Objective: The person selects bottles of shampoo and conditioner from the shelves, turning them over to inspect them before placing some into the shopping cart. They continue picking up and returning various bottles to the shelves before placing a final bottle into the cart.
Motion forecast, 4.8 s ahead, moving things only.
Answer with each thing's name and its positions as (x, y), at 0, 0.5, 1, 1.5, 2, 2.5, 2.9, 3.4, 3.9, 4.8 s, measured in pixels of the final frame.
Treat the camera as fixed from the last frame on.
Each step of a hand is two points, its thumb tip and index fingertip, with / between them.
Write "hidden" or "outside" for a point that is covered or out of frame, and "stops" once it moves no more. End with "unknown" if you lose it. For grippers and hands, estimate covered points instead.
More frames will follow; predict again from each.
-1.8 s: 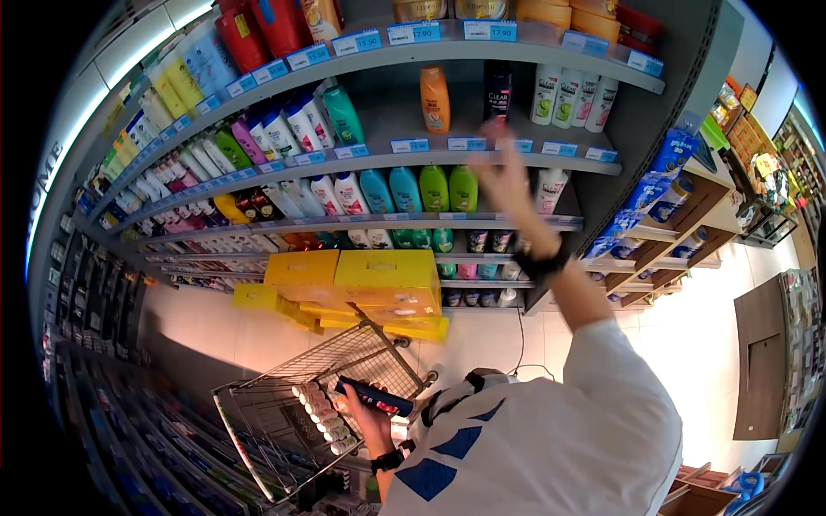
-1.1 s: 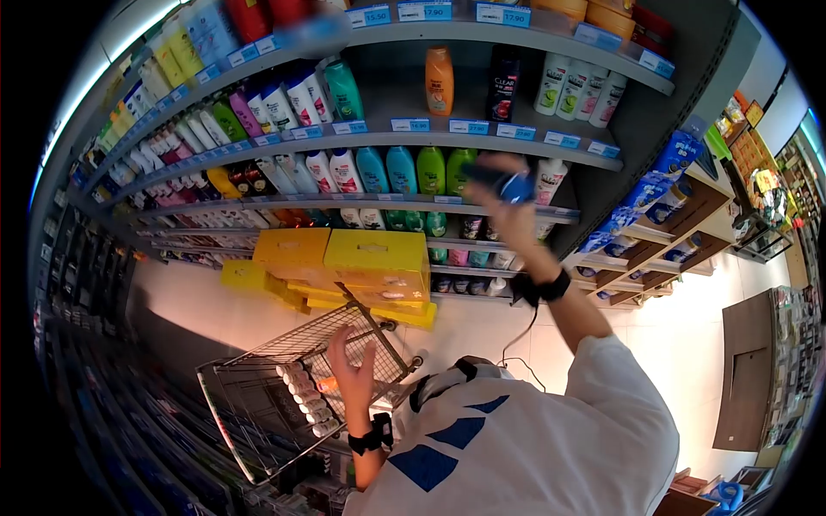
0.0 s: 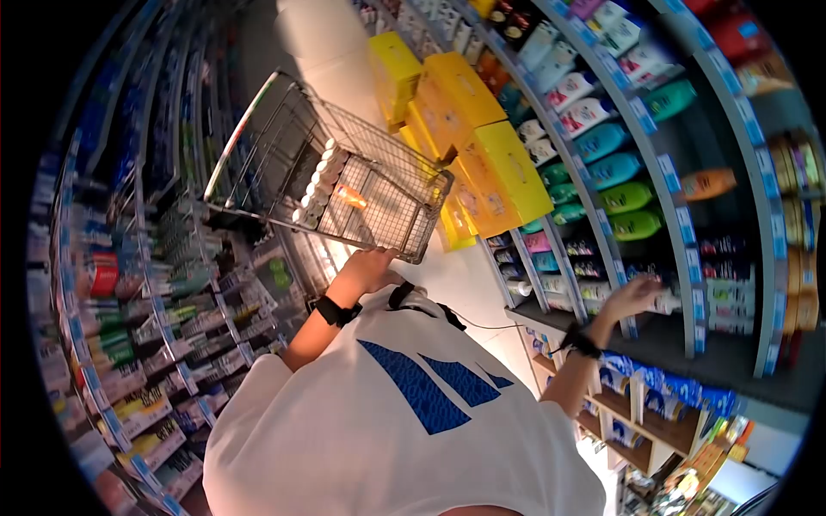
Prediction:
orange shampoo bottle: (352, 197) (352, 197) (352, 197) (349, 196) (356, 184) (411, 240) (519, 292) (711, 265) (707, 176) (701, 173)
white and green Clear bottle: (303, 217) (303, 217) (303, 217) (299, 222) (301, 221) (307, 217) (318, 213) (425, 251) (436, 251) (533, 254)
left hand: (402, 275)/(393, 252) (347, 233)/(332, 215) (308, 209)/(294, 206) (305, 219)/(295, 223) (307, 218)/(290, 222) (318, 213)/(313, 219) (329, 205)/(316, 213) (420, 241)/(406, 251) (398, 215)/(401, 226) (538, 237)/(530, 232)
right hand: (642, 272)/(647, 272) (417, 258)/(419, 250) (370, 198)/(373, 202) (357, 192)/(351, 202) (358, 181)/(352, 187) (405, 236)/(405, 236) (509, 284)/(516, 283) (698, 250)/(715, 254) (699, 172)/(712, 173) (519, 272)/(542, 240)

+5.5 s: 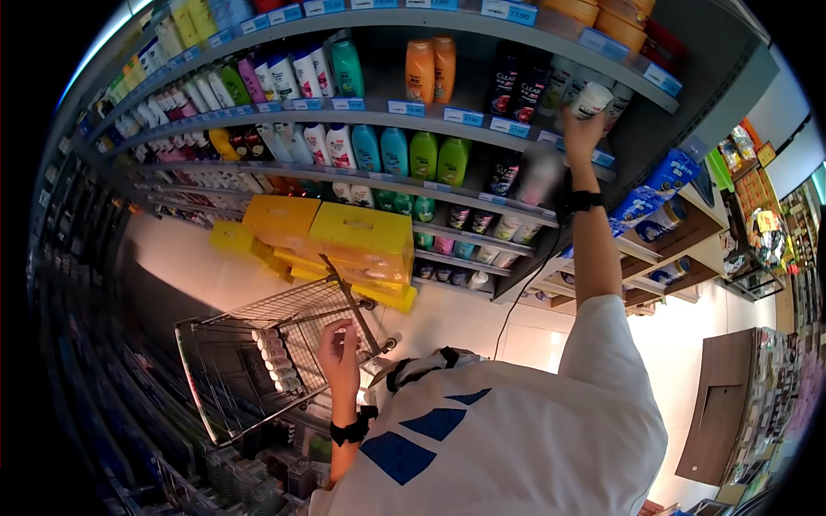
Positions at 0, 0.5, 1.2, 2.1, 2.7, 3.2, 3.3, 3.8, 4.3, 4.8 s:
white and green Clear bottle: (288, 384) (288, 384) (288, 384) (281, 377) (296, 388) (318, 366) (332, 374) (436, 400) (427, 398) (430, 370)
white and green Clear bottle: (284, 374) (284, 374) (284, 374) (284, 374) (284, 374) (284, 374) (284, 374) (282, 377) (289, 378) (282, 352)
left hand: (351, 325)/(352, 322) (333, 360)/(328, 355) (304, 389)/(296, 387) (283, 373)/(274, 381) (291, 378)/(289, 383) (305, 368)/(314, 360) (310, 366)/(319, 362) (283, 372)/(275, 379) (287, 378)/(281, 378) (280, 360)/(273, 349)
right hand: (563, 99)/(588, 95) (570, 95)/(587, 91) (453, 292)/(458, 284) (468, 395)/(477, 399) (445, 414)/(458, 417) (336, 378)/(331, 353) (334, 382)/(339, 368) (422, 418)/(433, 410) (410, 412)/(426, 408) (416, 381)/(434, 376)

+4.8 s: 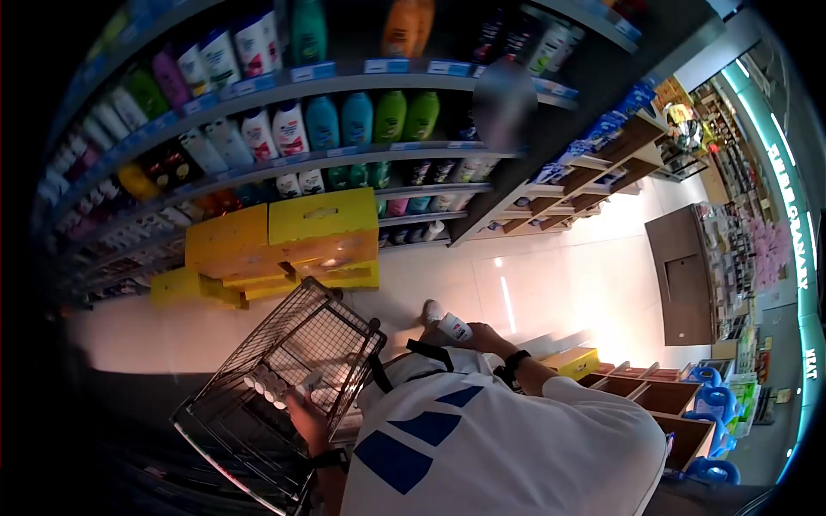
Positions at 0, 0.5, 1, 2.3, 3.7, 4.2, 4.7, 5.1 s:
white and green Clear bottle: (456, 329) (583, 145) (560, 58) (554, 39) (527, 41) stops
white and green Clear bottle: (305, 386) (416, 307) (446, 321) (447, 324) (573, 58) (560, 61) (554, 53) (554, 53)
left hand: (308, 395)/(294, 387) (405, 315)/(388, 311) (438, 324)/(423, 319) (441, 327)/(424, 323) (449, 307)/(432, 304) (449, 314)/(434, 310) (441, 324)/(426, 318) (414, 356)/(395, 350)
right hand: (452, 345)/(461, 333) (566, 151)/(571, 141) (557, 57)/(560, 52) (557, 47)/(563, 36) (563, 53)/(574, 50) (553, 70)/(556, 60) (553, 75)/(559, 64) (468, 249)/(464, 226)

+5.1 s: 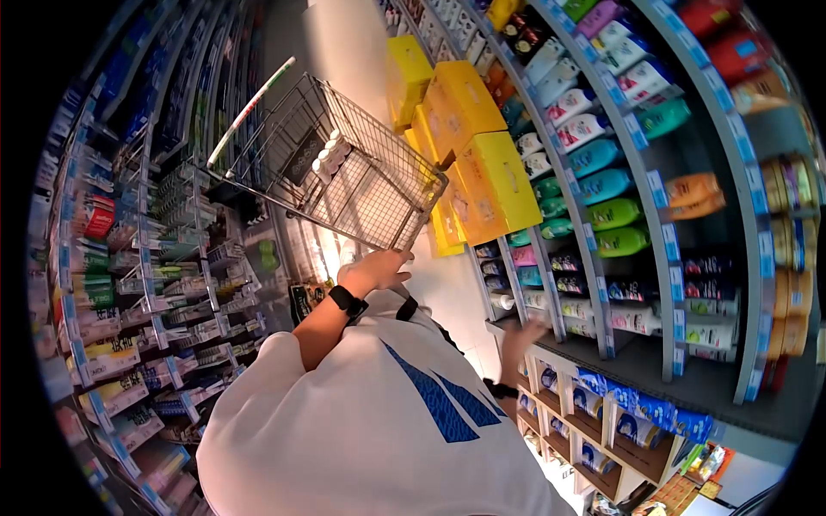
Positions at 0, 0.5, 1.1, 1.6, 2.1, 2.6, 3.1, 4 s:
white and pink Clear bottle: (324, 169) (324, 169) (319, 177) (328, 171) (342, 185) (485, 303) (645, 358) (602, 338)
white and pink Clear bottle: (329, 160) (329, 160) (328, 167) (361, 192) (449, 292) (540, 388) (657, 408) (717, 365)
left hand: (406, 275)/(408, 257) (334, 181)/(329, 170) (321, 167)/(318, 165) (331, 166)/(331, 165) (341, 184)/(341, 176) (483, 298)/(488, 287) (644, 364)/(658, 354) (613, 343)/(619, 331)
right hand: (512, 318)/(534, 308) (386, 245)/(390, 235) (323, 160)/(317, 154) (358, 185)/(360, 179) (452, 294)/(459, 298) (544, 398)/(547, 401) (649, 424)/(660, 431) (721, 361)/(734, 361)

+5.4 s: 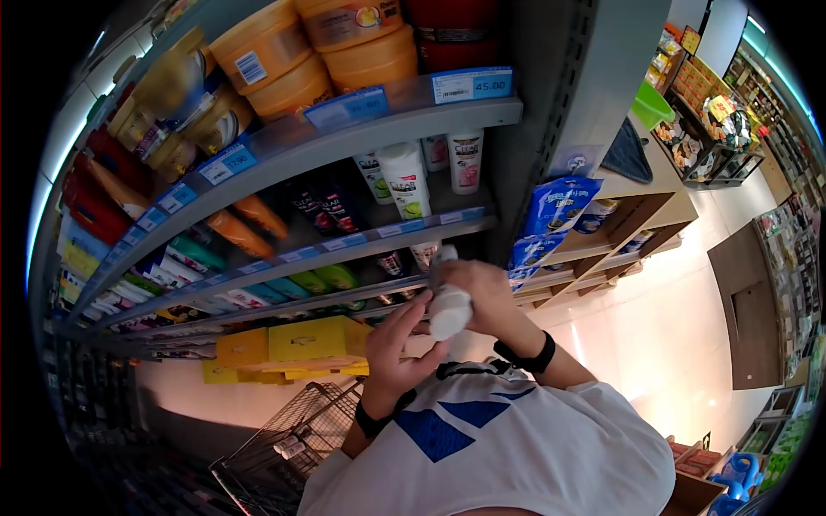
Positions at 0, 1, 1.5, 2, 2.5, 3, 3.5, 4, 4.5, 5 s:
white and pink Clear bottle: (448, 304) (447, 163) (440, 164) stops
left hand: (441, 327)/(421, 296) (416, 325)/(406, 304) (431, 336)/(425, 317) (447, 357)/(440, 336) (428, 420)/(405, 394) (359, 496)/(337, 486) (329, 514)/(312, 513) (287, 484)/(283, 483) (285, 461)/(277, 459) (290, 456)/(287, 454)
right hand: (438, 304)/(444, 273) (431, 184)/(459, 145) (436, 179)/(454, 152) (430, 289)/(431, 279) (401, 382)/(391, 374) (326, 466)/(320, 460) (301, 488)/(296, 483) (270, 463)/(266, 459) (274, 445)/(270, 443) (284, 448)/(280, 446)

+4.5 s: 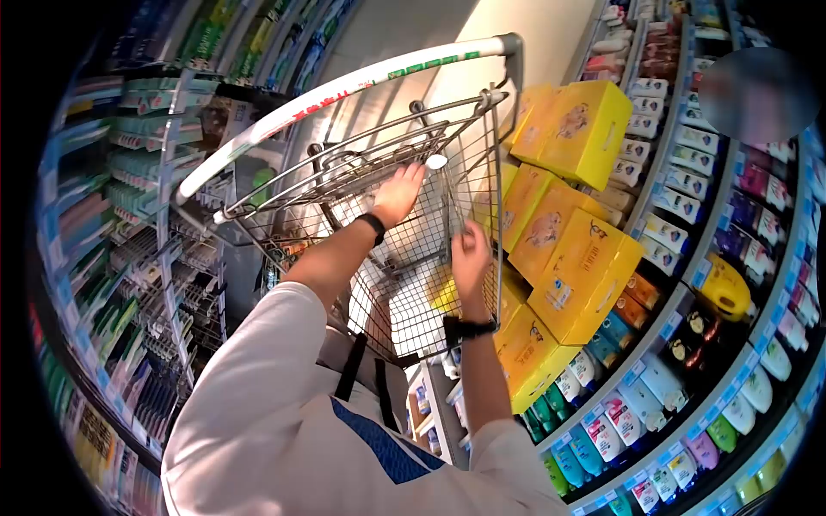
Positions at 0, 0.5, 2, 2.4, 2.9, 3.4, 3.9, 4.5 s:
white and pink Clear bottle: (418, 173) (411, 183) outside outside (474, 512) outside outside outside
white and pink Clear bottle: (436, 164) (442, 176) outside outside outside outside outside outside
left hand: (410, 191)/(421, 168) (413, 184)/(418, 174) outside outside outside outside outside outside
right hand: (458, 233)/(466, 220) (432, 176)/(438, 164) outside outside outside outside outside outside

